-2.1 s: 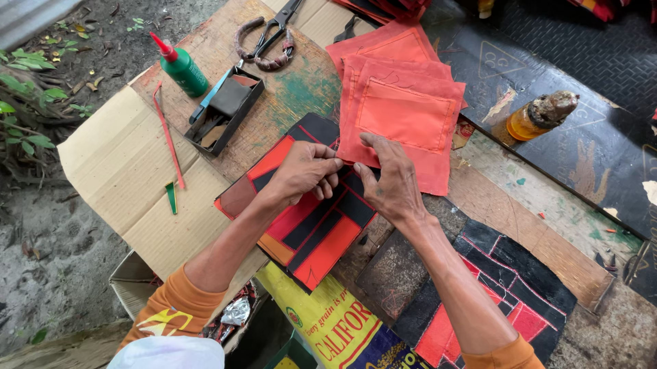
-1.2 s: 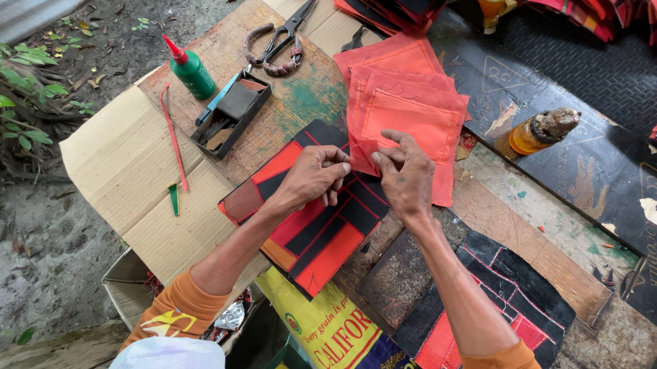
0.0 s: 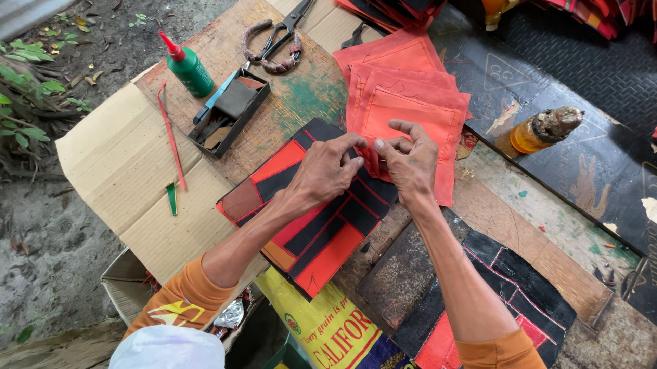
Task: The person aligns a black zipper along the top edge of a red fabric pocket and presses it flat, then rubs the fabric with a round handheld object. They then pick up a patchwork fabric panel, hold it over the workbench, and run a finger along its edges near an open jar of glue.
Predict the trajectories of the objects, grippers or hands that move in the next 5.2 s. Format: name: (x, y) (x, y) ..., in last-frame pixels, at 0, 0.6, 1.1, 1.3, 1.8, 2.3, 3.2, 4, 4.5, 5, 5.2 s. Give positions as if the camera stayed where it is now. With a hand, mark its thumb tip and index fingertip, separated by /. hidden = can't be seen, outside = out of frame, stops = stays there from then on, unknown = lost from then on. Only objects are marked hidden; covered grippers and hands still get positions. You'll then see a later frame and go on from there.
red fabric pocket with black zipper: (413, 128) (452, 126) (624, 137) (654, 283) outside outside (441, 322) stops
left hand: (359, 162)/(362, 148) (356, 137)/(359, 129) (355, 82)/(344, 63) (380, 81)/(355, 27) (516, 351)/(542, 290) outside (423, 253)/(424, 225) (422, 248)/(421, 223) (422, 249)/(421, 223) (426, 248)/(423, 218) (424, 253)/(424, 219)
right hand: (378, 143)/(390, 125) (508, 107)/(518, 88) outside outside outside outside (510, 346)/(549, 331) (516, 333)/(553, 314) (520, 334)/(565, 310) (516, 324)/(560, 308) (514, 326)/(560, 309)

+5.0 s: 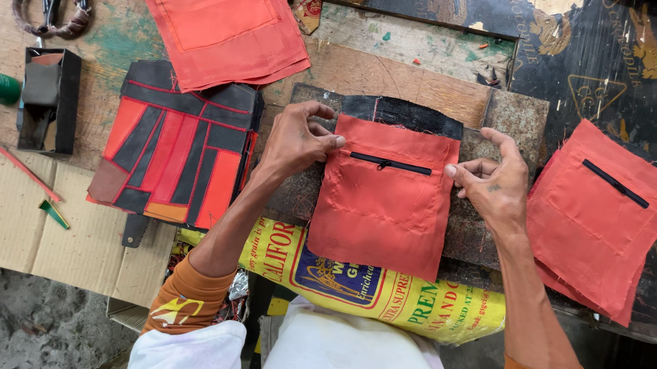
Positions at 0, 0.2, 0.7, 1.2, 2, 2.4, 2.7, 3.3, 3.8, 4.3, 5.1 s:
red fabric pocket with black zipper: (385, 197) (384, 197) (384, 198) (385, 205) (384, 201) (386, 186) stops
left hand: (340, 140)/(330, 115) (341, 146)/(331, 115) (340, 150)/(331, 119) (338, 157)/(330, 125) (338, 150)/(331, 119) (343, 133)/(332, 102) stops
right hand: (448, 165)/(482, 131) (447, 168)/(482, 132) (448, 170)/(475, 137) (449, 204)/(489, 160) (442, 179)/(468, 143) (446, 163)/(474, 129) (448, 158)/(477, 124) (448, 157)/(480, 121) (447, 158)/(478, 123) (448, 158)/(479, 125) (450, 158)/(478, 130)

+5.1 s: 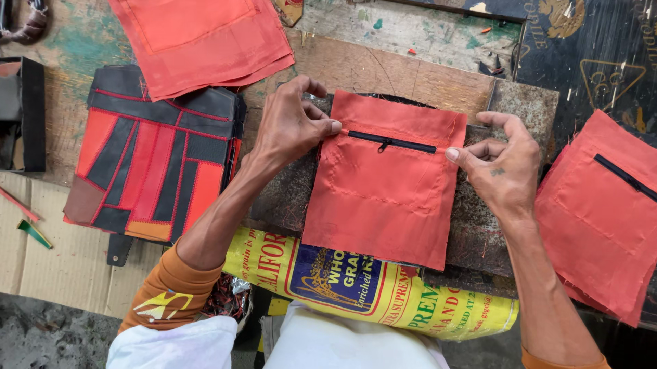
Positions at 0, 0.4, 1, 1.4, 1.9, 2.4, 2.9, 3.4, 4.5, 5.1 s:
red fabric pocket with black zipper: (385, 179) (384, 184) (385, 188) (385, 188) (385, 184) (385, 182) (382, 180) (382, 180) (387, 210) (387, 210)
black and red patchwork panel: (396, 99) (396, 99) (396, 99) (396, 99) (396, 99) (396, 99) (396, 99) (396, 99) (394, 130) (395, 132)
left hand: (338, 126)/(322, 94) (338, 130)/(322, 97) (337, 133)/(320, 103) (337, 133)/(316, 106) (336, 128)/(321, 102) (336, 127)/(307, 89) (355, 148)/(352, 112) (337, 122)/(330, 88) (342, 138)/(335, 131) (341, 135)/(332, 121)
right hand: (451, 150)/(481, 119) (450, 153)/(480, 120) (453, 157)/(487, 137) (455, 158)/(488, 145) (451, 155)/(483, 144) (453, 155)/(485, 149) (469, 177)/(474, 150) (465, 187)/(465, 138) (394, 195)/(389, 160) (388, 183)/(383, 151)

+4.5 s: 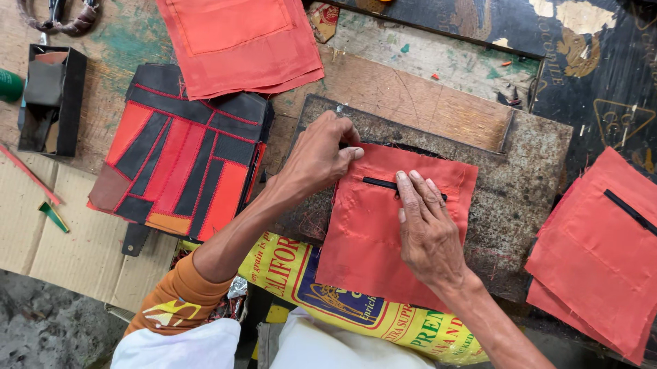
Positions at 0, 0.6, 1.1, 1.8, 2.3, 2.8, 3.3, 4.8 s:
left hand: (358, 152)/(351, 144) (358, 149)/(349, 135) (359, 149)/(348, 133) (358, 149)/(345, 135) (349, 143)/(347, 130) (378, 210)/(370, 152) (423, 231)/(411, 169) (444, 244)/(436, 174)
right hand: (404, 211)/(402, 177) (399, 200)/(398, 168) (395, 201)/(392, 165) (376, 212)/(365, 171) (370, 208)/(371, 159) (384, 204)/(386, 149) (464, 180)/(499, 141) (462, 165)/(492, 135)

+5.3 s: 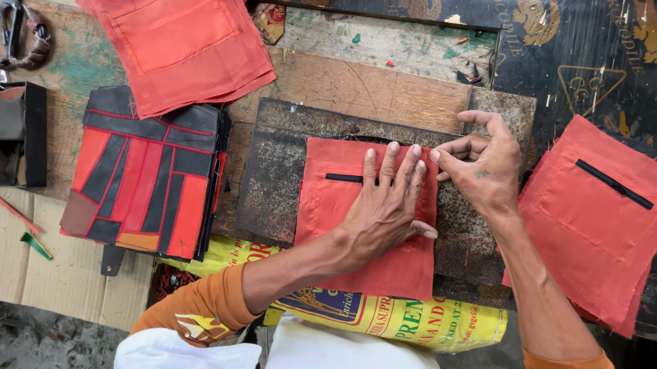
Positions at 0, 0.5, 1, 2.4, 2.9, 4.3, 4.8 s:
red fabric pocket with black zipper: (366, 217) (367, 216) (370, 215) (381, 183) (382, 170) stops
black and red patchwork panel: (372, 139) (372, 139) (372, 139) (385, 110) (386, 99) stops
left hand: (433, 235)/(419, 160) (436, 235)/(423, 158) (438, 227)/(423, 159) (321, 120)/(311, 105) (302, 140)/(315, 152) (369, 231)/(374, 257) (371, 231)/(374, 261)
right hand: (438, 149)/(462, 118) (435, 150)/(460, 120) (450, 144)/(466, 119) (467, 173)/(498, 125) (429, 154)/(427, 125) (374, 170)/(399, 95) (372, 195)/(402, 113)

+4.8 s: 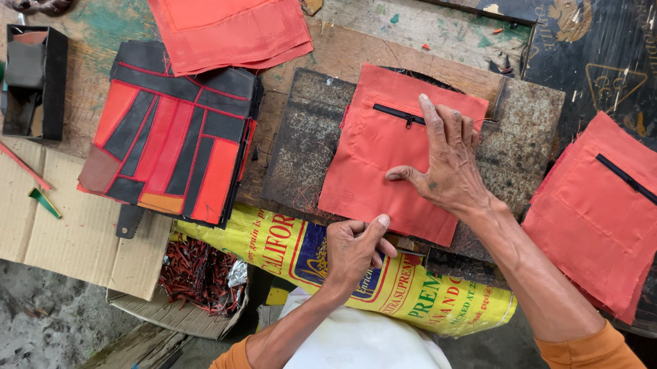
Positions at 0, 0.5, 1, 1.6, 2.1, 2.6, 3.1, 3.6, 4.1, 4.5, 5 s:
red fabric pocket with black zipper: (402, 154) (403, 153) (405, 152) (408, 154) (408, 155) (415, 162) stops
left hand: (384, 216)/(384, 245) (385, 217)/(385, 245) (381, 222)/(385, 242) (349, 162)/(338, 150) (358, 160)/(345, 167) (362, 165)/(346, 175) (357, 166)/(345, 177) (357, 165)/(345, 176) (354, 167)/(342, 178) (352, 170)/(340, 181) (345, 197)/(333, 200)
right hand: (387, 181)/(426, 100) (379, 205)/(410, 125) (381, 217)/(407, 132) (375, 231)/(402, 135) (390, 159)/(417, 109) (377, 151)/(392, 113) (372, 153)/(386, 115) (367, 166)/(369, 128) (365, 176)/(370, 132) (360, 170)/(365, 129) (358, 170)/(364, 126)

